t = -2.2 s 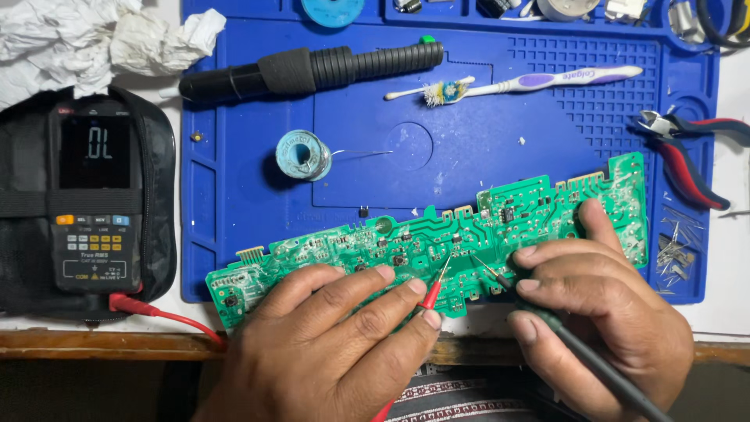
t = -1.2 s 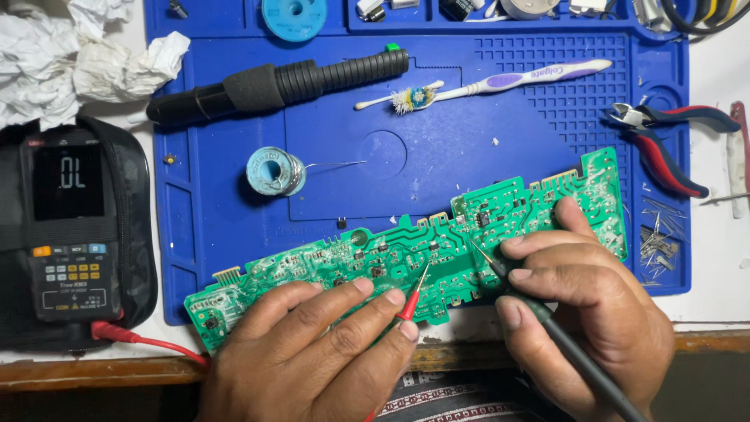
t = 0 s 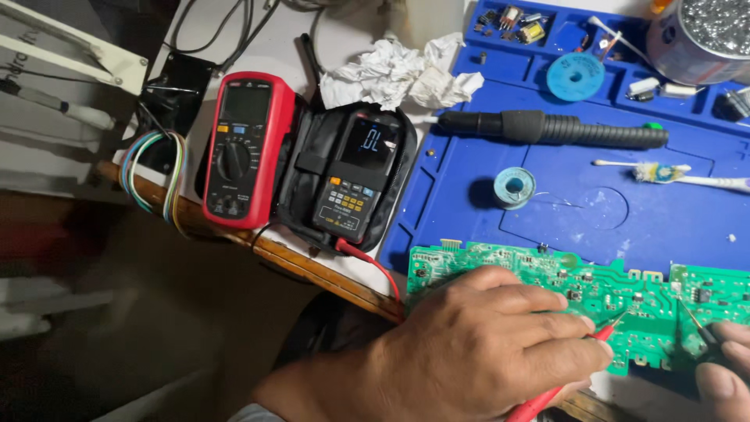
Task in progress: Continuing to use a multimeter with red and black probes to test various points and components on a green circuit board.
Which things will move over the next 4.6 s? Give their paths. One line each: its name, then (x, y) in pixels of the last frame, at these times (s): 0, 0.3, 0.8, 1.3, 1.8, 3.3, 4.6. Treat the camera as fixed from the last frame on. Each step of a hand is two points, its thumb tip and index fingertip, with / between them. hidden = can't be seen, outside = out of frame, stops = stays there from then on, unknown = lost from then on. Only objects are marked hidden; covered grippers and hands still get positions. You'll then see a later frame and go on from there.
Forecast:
red multimeter probe: (548, 396) (547, 392) (548, 388) (548, 384) (530, 354) (525, 324) (527, 338)
black multimeter probe: (715, 345) (725, 366) outside outside outside outside outside
left hand: (590, 356)/(598, 355) (594, 366)/(603, 352) (598, 364)/(606, 352) (597, 368)/(597, 348) (570, 370)/(565, 324) (571, 361)/(552, 288) (572, 368)/(557, 298)

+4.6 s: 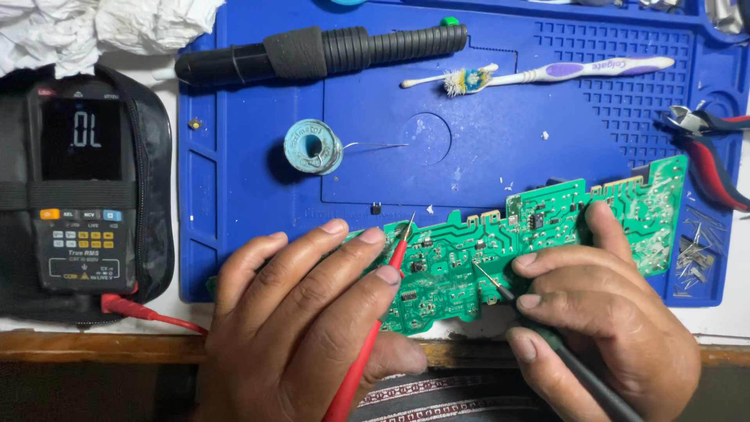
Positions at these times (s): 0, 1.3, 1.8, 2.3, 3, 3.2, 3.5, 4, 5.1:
red multimeter probe: (371, 334) (442, 309) (441, 307) (441, 304) (446, 304) (445, 306) (447, 305) (449, 301) (422, 381)
black multimeter probe: (566, 354) (564, 353) (561, 351) (559, 349) (562, 348) (561, 348) (562, 347) (563, 349) (532, 364)
green circuit board: (463, 260) (459, 256) (458, 255) (457, 253) (459, 253) (459, 254) (459, 253) (458, 251) (455, 247)
left hand: (429, 342)/(390, 272) (459, 365)/(439, 330) (469, 380)/(435, 329) (465, 370)/(435, 324) (468, 371)/(441, 323) (470, 375)/(438, 325) (466, 371)/(441, 324) (470, 361)/(442, 320) (471, 342)/(439, 312)
right hand: (523, 333)/(534, 305) (520, 338)/(528, 306) (518, 335)/(523, 304) (519, 330)/(524, 304) (520, 336)/(528, 304) (520, 335)/(527, 305) (521, 337)/(528, 306) (522, 334)/(532, 305) (485, 305)/(502, 302)

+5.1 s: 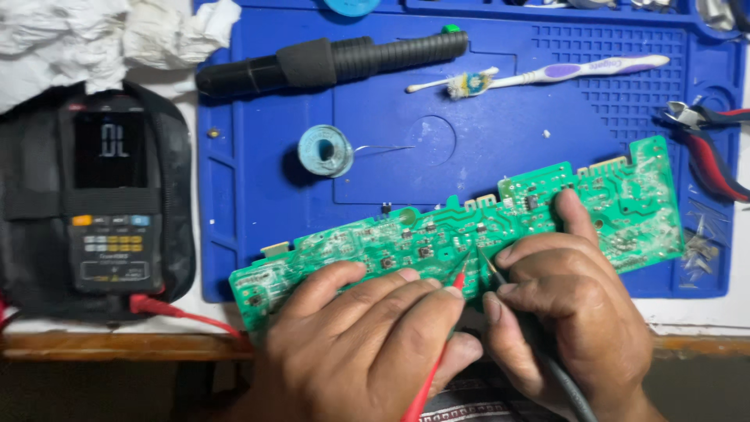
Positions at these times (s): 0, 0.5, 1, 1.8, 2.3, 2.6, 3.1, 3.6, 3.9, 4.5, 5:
red multimeter probe: (437, 363) (428, 384) (426, 386) (432, 383) (422, 382) (433, 365) (416, 361) (406, 359) stops
black multimeter probe: (539, 349) (529, 244) (520, 253) (521, 258) (534, 339) (537, 352) (537, 349) (534, 346) stops
green circuit board: (464, 241) (487, 232) (478, 243) (478, 247) (461, 254) stops
left hand: (481, 327)/(451, 300) (469, 338)/(426, 326) (467, 338)/(425, 328) (459, 328)/(427, 329) (475, 339)/(438, 311) (479, 338)/(443, 312) (456, 370)/(433, 315) (444, 366)/(423, 316) (444, 365)/(425, 313) stops
right hand: (493, 297)/(509, 293) (529, 251)/(527, 231) (516, 277)/(516, 259) (516, 263)/(520, 261) (492, 292)/(512, 289) (491, 309)/(510, 310) (494, 318)/(509, 310) stops

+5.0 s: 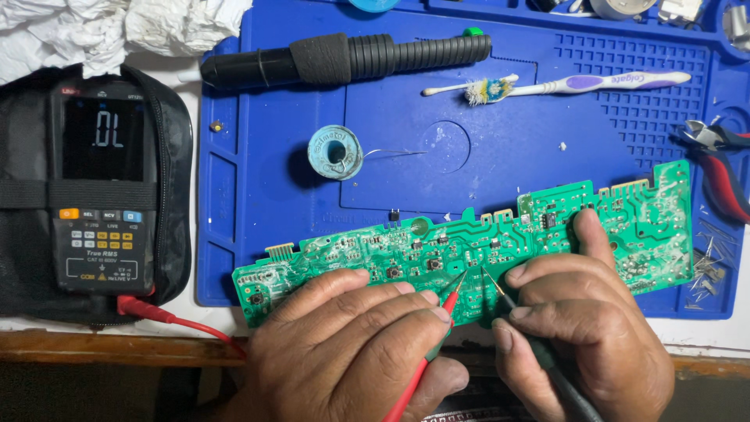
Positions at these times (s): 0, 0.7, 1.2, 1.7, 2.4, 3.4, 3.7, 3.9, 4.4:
red multimeter probe: (422, 367) (417, 371) (417, 371) (416, 387) (417, 378) (415, 372) (413, 371) (412, 369) (409, 375)
black multimeter probe: (544, 353) (543, 355) (544, 357) (560, 376) (563, 372) (552, 360) (548, 358) (548, 361) (540, 348)
left hand: (462, 374)/(439, 320) (457, 377)/(432, 329) (453, 372)/(432, 329) (456, 383)/(439, 335) (454, 376)/(439, 334) (454, 376)/(438, 334) (449, 370)/(436, 326) stops

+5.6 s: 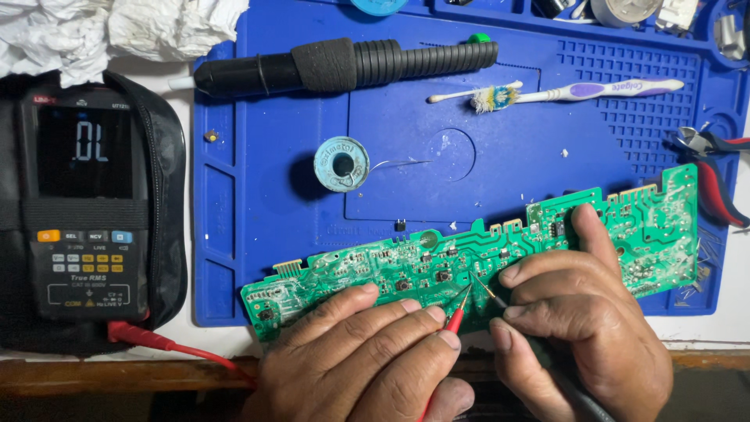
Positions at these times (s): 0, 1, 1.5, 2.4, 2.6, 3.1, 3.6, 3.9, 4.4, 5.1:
red multimeter probe: (454, 324) (456, 322) (456, 323) (432, 380) (430, 377) (445, 368) (443, 367) stops
black multimeter probe: (541, 352) (542, 351) (542, 351) (549, 359) (549, 359) (559, 355) (574, 358) (571, 355) stops
left hand: (463, 393)/(449, 344) (468, 390)/(450, 344) (466, 390)/(448, 344) (469, 383)/(447, 333) (466, 368)/(446, 331) (493, 361)/(455, 318) (487, 350)/(452, 320) (486, 356)/(451, 323) (477, 346)/(451, 321) (476, 345)/(449, 321)
right hand: (504, 327)/(518, 320) (502, 330)/(519, 320) (502, 327)/(516, 321) (514, 344)/(529, 328) (512, 344)/(529, 327) (521, 337)/(536, 324) (533, 336)/(551, 326) (532, 331)/(551, 324) (529, 330)/(546, 325) (529, 321)/(545, 322)

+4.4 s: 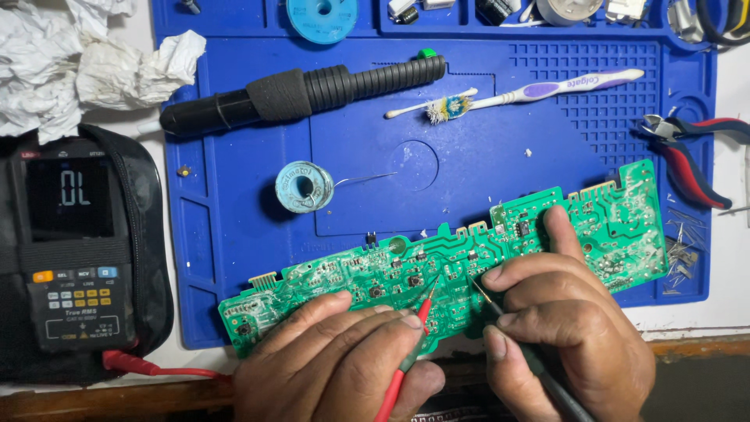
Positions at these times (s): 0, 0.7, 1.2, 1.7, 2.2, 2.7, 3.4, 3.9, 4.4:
red multimeter probe: (397, 377) (397, 376) (397, 375) (388, 414) (392, 398) (399, 380) (399, 379) (397, 407) outside
black multimeter probe: (532, 358) (529, 353) (525, 353) (532, 292) (533, 360) (531, 363) (524, 368) (530, 348) (528, 288)
green circuit board: (454, 268) (455, 267) (454, 266) (471, 270) (454, 278) (454, 273) (454, 272) (458, 281) (466, 263)
left hand: (433, 353)/(410, 330) (432, 352)/(408, 331) (431, 348)/(408, 331) (428, 382)/(397, 363) (437, 371)/(414, 341) (435, 363)/(412, 336) (436, 361)/(410, 334) (438, 376)/(408, 350) (416, 389)/(389, 367)
right hand: (494, 333)/(508, 327) (491, 324)/(506, 324) (488, 323)/(500, 323) (516, 296)/(516, 269) (499, 329)/(515, 326) (492, 335)/(503, 333) (483, 336)/(495, 336) (497, 325)/(517, 323) (506, 290)/(512, 260)

